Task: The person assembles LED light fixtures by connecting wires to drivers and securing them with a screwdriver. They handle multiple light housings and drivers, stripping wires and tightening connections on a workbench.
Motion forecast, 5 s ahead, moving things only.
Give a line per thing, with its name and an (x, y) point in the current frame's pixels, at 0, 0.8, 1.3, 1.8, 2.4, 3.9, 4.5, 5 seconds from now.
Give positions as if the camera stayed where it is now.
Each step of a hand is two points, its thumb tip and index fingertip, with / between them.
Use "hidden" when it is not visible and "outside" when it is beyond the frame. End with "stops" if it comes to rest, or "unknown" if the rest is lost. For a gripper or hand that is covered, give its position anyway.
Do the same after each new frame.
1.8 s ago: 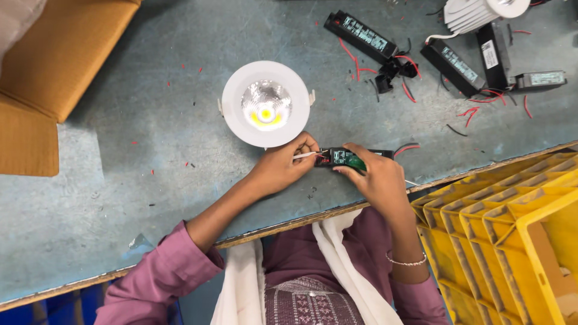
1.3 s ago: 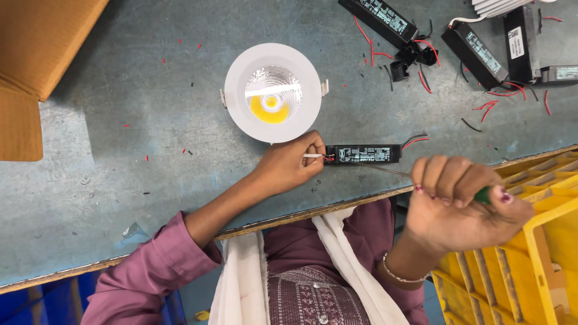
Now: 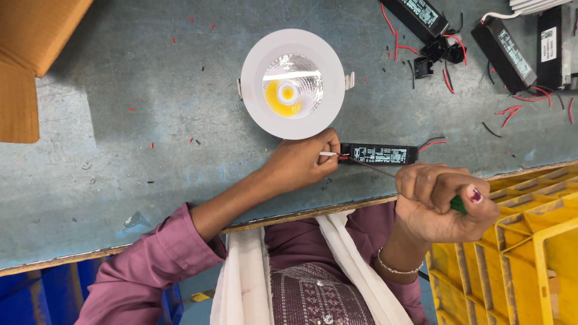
black LED driver with wires: (378, 154) (379, 155) (372, 154) (365, 154) (376, 149) (380, 153) stops
green-handled screwdriver: (443, 199) (430, 198) (440, 185) (433, 186) (456, 180) (453, 191) (462, 200) (458, 201)
left hand: (332, 160)/(331, 155) (333, 160)/(330, 154) (333, 159)/(331, 150) (331, 157)/(327, 149) (338, 154)/(335, 143) stops
right hand: (473, 194)/(450, 205) (457, 191)/(439, 207) (456, 166)/(440, 191) (447, 170)/(428, 194) (474, 165)/(448, 188) (474, 176)/(455, 197) (488, 185)/(453, 203) (479, 187)/(448, 205)

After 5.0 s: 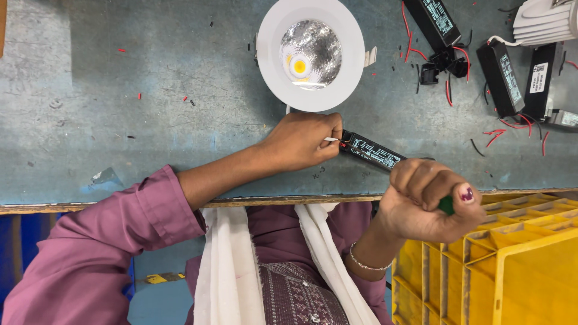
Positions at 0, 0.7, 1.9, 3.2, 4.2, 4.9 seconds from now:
black LED driver with wires: (374, 153) (372, 151) (369, 149) (372, 150) (361, 143) (348, 142)
green-handled screwdriver: (444, 204) (438, 196) (440, 188) (446, 188) (427, 171) hidden
left hand: (335, 146)/(330, 138) (337, 143)/(335, 134) (336, 145)/(336, 137) (334, 148)/(340, 138) (328, 141)/(327, 129) (325, 138)/(323, 131)
right hand: (468, 192)/(433, 208) (462, 181)/(433, 202) (464, 170)/(439, 195) (471, 170)/(439, 195) (447, 152)/(426, 175) (412, 145)/(392, 170)

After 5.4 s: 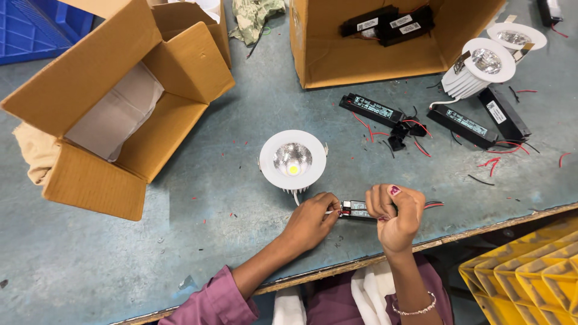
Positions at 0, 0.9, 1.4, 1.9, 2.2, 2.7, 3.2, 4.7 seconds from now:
black LED driver with wires: (363, 209) (361, 210) (353, 212) (358, 212) (360, 212) (360, 211) (361, 209) (380, 213)
right hand: (395, 191)/(395, 216) (391, 191)/(391, 216) (385, 192)/(385, 221) (391, 194)/(392, 221) (393, 191)/(395, 218) (391, 185)/(394, 211) (403, 185)/(405, 211) (401, 151)/(393, 131)

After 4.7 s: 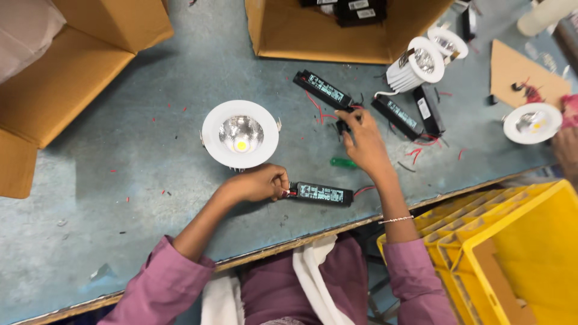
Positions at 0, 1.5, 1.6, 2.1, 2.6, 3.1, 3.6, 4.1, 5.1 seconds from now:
black LED driver with wires: (321, 193) (326, 194) (327, 195) (325, 195) (322, 195) (325, 195) (333, 202) stops
small black plastic end cap: (343, 126) (292, 188) (292, 188) (297, 190) (298, 189) (299, 191) (303, 190) (307, 189) (297, 193)
left hand: (282, 193)/(284, 190) (286, 191)/(287, 187) (285, 188)/(287, 185) (288, 187)/(287, 184) (290, 189)/(289, 186) (291, 189)/(290, 186) (310, 201)/(305, 182) (314, 198)/(309, 188) (297, 218)/(308, 180)
right hand: (346, 136)/(340, 116) (298, 201)/(296, 177) (297, 200)/(296, 175) (294, 200)/(298, 174) (296, 197)/(298, 174) (297, 199)/(301, 178) (300, 202)/(304, 184) (308, 199)/(323, 183) outside/(362, 304)

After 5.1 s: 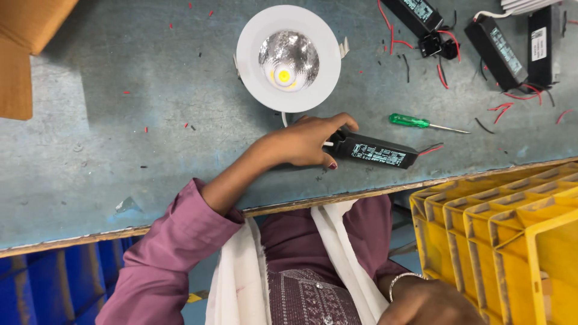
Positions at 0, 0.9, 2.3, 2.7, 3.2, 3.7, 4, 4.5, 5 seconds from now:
white round LED downlight: (288, 59) (288, 59) (285, 82) (537, 109) outside outside outside outside outside
black LED driver with wires: (376, 151) (370, 148) (370, 148) (394, 141) outside outside outside outside outside
black LED driver with wires: (414, 12) (414, 12) (414, 12) (414, 12) (414, 12) (414, 12) (414, 12) (414, 12) outside
left hand: (334, 170)/(355, 128) (321, 176)/(347, 131) (346, 185)/(355, 182) (344, 170)/(347, 174) (348, 134)/(353, 100) (337, 131)/(343, 99) (355, 137)/(361, 104) (359, 134)/(361, 102) (363, 129)/(362, 99)
right hand: outside outside (307, 83)/(299, 76) (546, 126)/(515, 98) outside outside outside (451, 8)/outside outside

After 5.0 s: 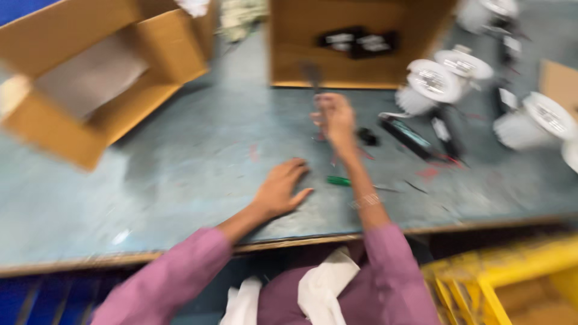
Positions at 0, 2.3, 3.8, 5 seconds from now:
black LED driver with wires: (316, 90) (346, 210) (324, 243) (322, 197)
left hand: (310, 191)/(306, 169) (299, 231)/(294, 199) (267, 222)/(264, 208) (333, 171)/(342, 167)
right hand: (327, 98)/(325, 96) (327, 220)/(340, 207) (316, 258)/(330, 256) (327, 220)/(317, 223)

